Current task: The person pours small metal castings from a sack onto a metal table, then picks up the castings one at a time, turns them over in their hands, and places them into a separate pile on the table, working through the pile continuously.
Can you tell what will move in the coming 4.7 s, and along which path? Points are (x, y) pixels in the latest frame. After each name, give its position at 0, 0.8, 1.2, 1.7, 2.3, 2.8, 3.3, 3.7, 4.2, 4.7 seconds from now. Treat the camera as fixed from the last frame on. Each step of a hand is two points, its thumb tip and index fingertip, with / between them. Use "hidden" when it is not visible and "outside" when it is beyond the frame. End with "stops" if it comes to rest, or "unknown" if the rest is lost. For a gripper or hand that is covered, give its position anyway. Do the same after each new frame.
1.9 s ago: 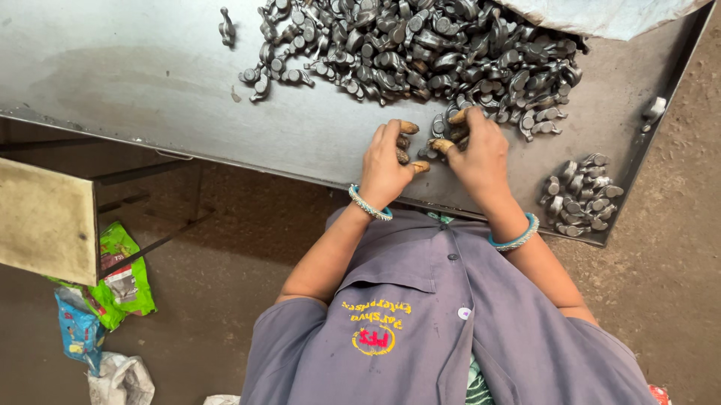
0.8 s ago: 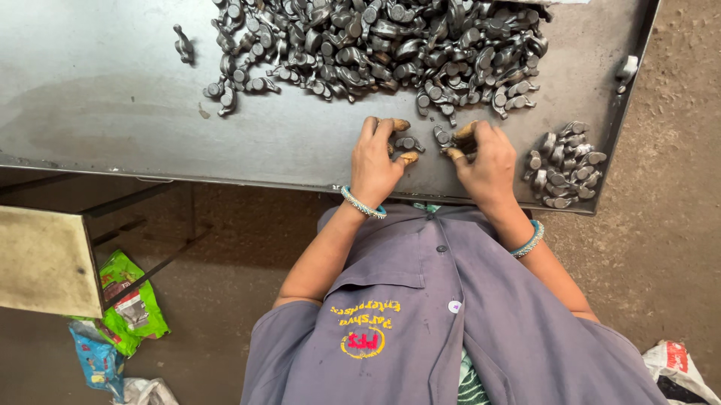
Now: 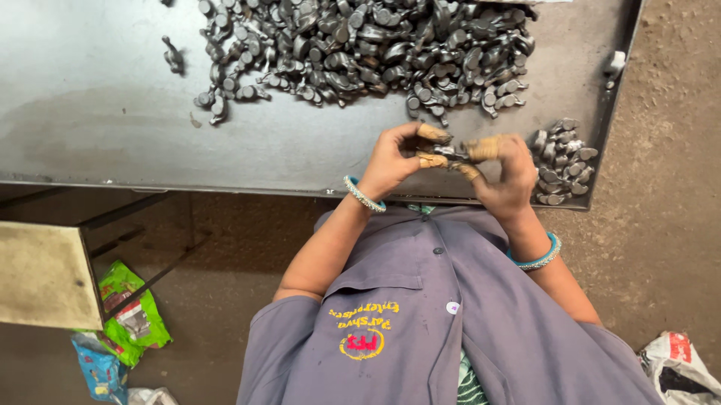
small metal casting: (451, 153) (633, 173) (678, 199) hidden hidden hidden hidden hidden hidden hidden
small metal casting: (421, 147) (422, 125) hidden hidden hidden hidden hidden hidden hidden hidden
small metal casting: hidden hidden hidden (410, 151) (410, 151) (422, 150) (461, 138) (458, 148) (450, 164) hidden
small metal casting: hidden hidden hidden hidden hidden (394, 126) (420, 138) (456, 136) (456, 136) (440, 137)
left hand: (440, 159)/(445, 135) (437, 136)/(422, 107) (407, 130)/(397, 96) (396, 124)/(389, 102) (393, 121)/(390, 95) (398, 147)/(385, 113) (417, 149)/(407, 115) (449, 161)/(444, 142) (436, 151)/(435, 147) (408, 142)/(409, 127)
right hand: (464, 163)/(478, 154) (606, 164)/(617, 166) (698, 184)/(714, 194) (614, 127)/(628, 126) (432, 128)/(430, 102) (441, 161)/(432, 141) (471, 145)/(488, 124) (475, 154)/(478, 136) (457, 167)/(459, 156) (456, 147)/(459, 126)

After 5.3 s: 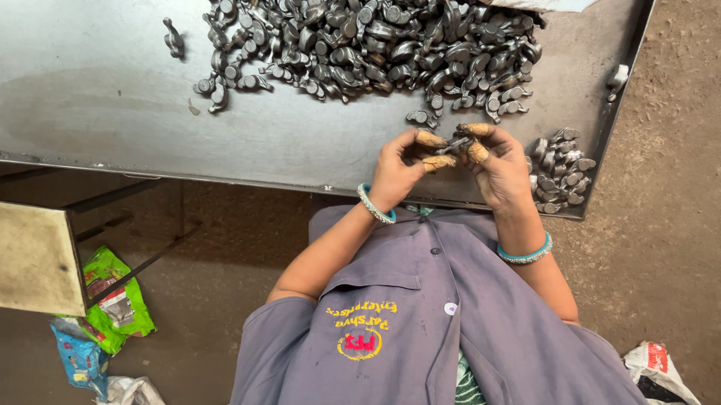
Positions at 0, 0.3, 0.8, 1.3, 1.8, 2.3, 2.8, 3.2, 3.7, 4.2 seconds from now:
small metal casting: (421, 117) (421, 117) (421, 117) (421, 117) (421, 117) (408, 122) (443, 134) (437, 148) hidden hidden
small metal casting: hidden hidden (422, 132) (444, 135) (439, 155) hidden hidden hidden hidden hidden
left hand: (437, 159)/(441, 143) (429, 153)/(430, 144) (391, 125)/(388, 106) (431, 157)/(427, 132) (414, 143)/(416, 135) (397, 128)/(385, 117) (430, 148)/(427, 132) (425, 143)/(426, 136) (410, 131)/(407, 113) (415, 149)/(405, 117)
right hand: (474, 144)/(471, 131) (458, 154)/(459, 147) (422, 143)/(420, 126) (459, 136)/(466, 122) (444, 148)/(447, 140) (418, 130)/(416, 114) (461, 131)/(461, 118) (448, 142)/(451, 136) (474, 81)/(460, 52) (462, 146)/(453, 123)

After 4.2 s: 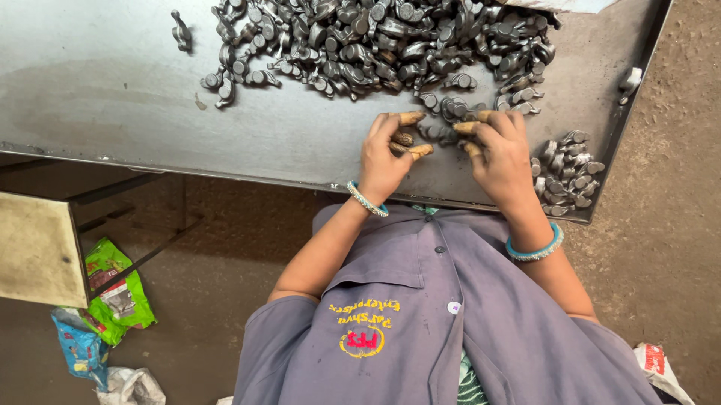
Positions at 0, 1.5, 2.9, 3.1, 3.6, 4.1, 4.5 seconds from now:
small metal casting: (445, 135) (470, 147) (453, 153) (452, 161) hidden hidden hidden
small metal casting: hidden hidden hidden hidden (470, 140) (453, 138) (452, 138)
left hand: (422, 148)/(413, 116) (408, 143)/(411, 108) (437, 145)/(442, 139) (442, 142)/(440, 130) (459, 119)/(470, 106) (424, 101)/(423, 87) (430, 131)/(432, 126)
right hand: (469, 147)/(461, 124) (479, 154)/(490, 132) (472, 142)/(467, 142) (472, 153)/(480, 147) (477, 154)/(502, 122) (453, 148)/(474, 116) (468, 144)/(468, 130)

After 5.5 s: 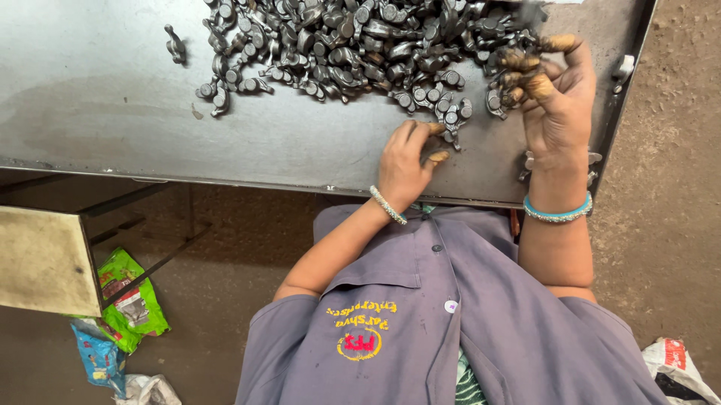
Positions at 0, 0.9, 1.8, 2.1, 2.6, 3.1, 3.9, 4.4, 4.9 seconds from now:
small metal casting: (451, 137) (473, 146) (518, 81) hidden hidden hidden hidden hidden hidden
small metal casting: hidden (453, 119) (448, 110) (460, 115) (460, 137) (495, 94) hidden hidden hidden
small metal casting: hidden hidden (446, 144) (446, 144) (446, 144) (446, 144) (457, 141) (464, 152) (456, 149)
left hand: (437, 155)/(433, 129) (450, 146)/(461, 121) (441, 134)/(442, 117) (429, 130)/(438, 110) (438, 140)/(439, 130) (412, 131)/(410, 103) (433, 162)/(430, 117) (441, 157)/(440, 145) (430, 159)/(433, 143)
right hand: (518, 76)/(533, 60) (478, 155)/(488, 137) (507, 120)/(520, 97) (472, 128)/(481, 107) (471, 144)/(468, 125) (484, 111)/(502, 89) (474, 137)/(490, 122) (477, 140)/(474, 133) (465, 154)/(476, 136)

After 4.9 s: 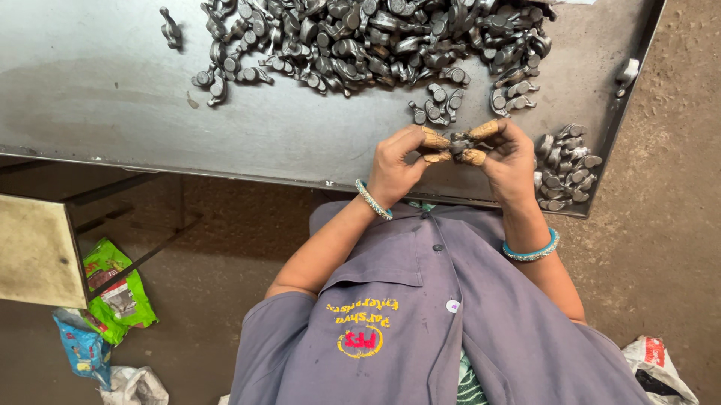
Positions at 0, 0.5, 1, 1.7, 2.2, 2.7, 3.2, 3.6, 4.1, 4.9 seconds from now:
small metal casting: (454, 102) (454, 102) (457, 103) (470, 150) (510, 77) hidden hidden hidden hidden hidden
small metal casting: (418, 113) (418, 113) (418, 113) (416, 118) (403, 125) (438, 135) (443, 152) (498, 88) hidden hidden
small metal casting: hidden hidden hidden (435, 113) (435, 113) (435, 113) (435, 113) (435, 113) (443, 126) (489, 106)
left hand: (432, 155)/(435, 139) (433, 158)/(437, 140) (417, 138)/(405, 95) (420, 133)/(411, 104) (405, 127)/(408, 112) (424, 125)/(429, 121) (434, 137)/(431, 139) (410, 129)/(409, 120) (418, 129)/(421, 104) (426, 128)/(428, 123)
right hand: (467, 152)/(479, 134) (461, 158)/(467, 143) (470, 108)/(468, 81) (481, 153)/(479, 134) (497, 97)/(513, 77) (450, 146)/(458, 124) (451, 149)/(454, 136) (473, 103)/(499, 65) (451, 132)/(464, 116) (490, 104)/(500, 81)

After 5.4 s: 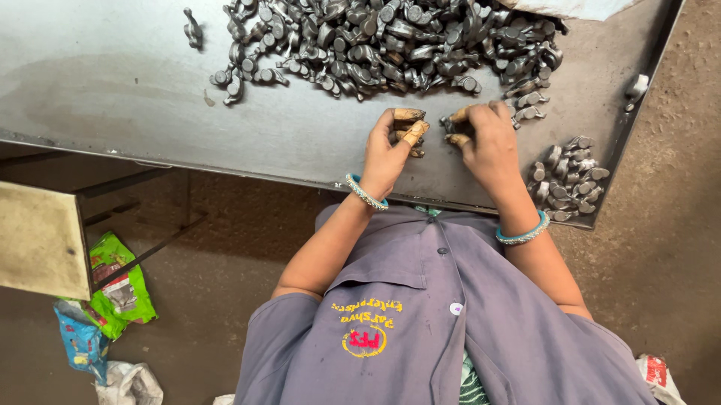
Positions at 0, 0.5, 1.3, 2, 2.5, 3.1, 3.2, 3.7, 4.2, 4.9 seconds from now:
small metal casting: (449, 124) (485, 137) hidden hidden hidden hidden hidden hidden hidden hidden
small metal casting: (467, 84) (467, 84) (468, 90) (469, 144) (512, 49) hidden hidden hidden hidden hidden
bunch of metal castings: hidden hidden hidden hidden (388, 75) (405, 82) (415, 93) (436, 123) stops
left hand: (420, 131)/(420, 116) (426, 134)/(426, 116) (426, 135)/(426, 118) (439, 137)/(442, 132) (407, 95)/(389, 61) (388, 108)/(408, 46) (393, 119)/(413, 61) (424, 155)/(434, 105) (415, 157)/(409, 111) (418, 137)/(416, 98)
right hand: (460, 138)/(460, 120) (499, 144)/(488, 125) (472, 99)/(482, 79) (474, 139)/(474, 130) (496, 66)/(521, 42) (432, 104)/(432, 86) (441, 116)/(441, 102) (483, 160)/(485, 137) (463, 170)/(476, 152) (458, 172)/(472, 158)

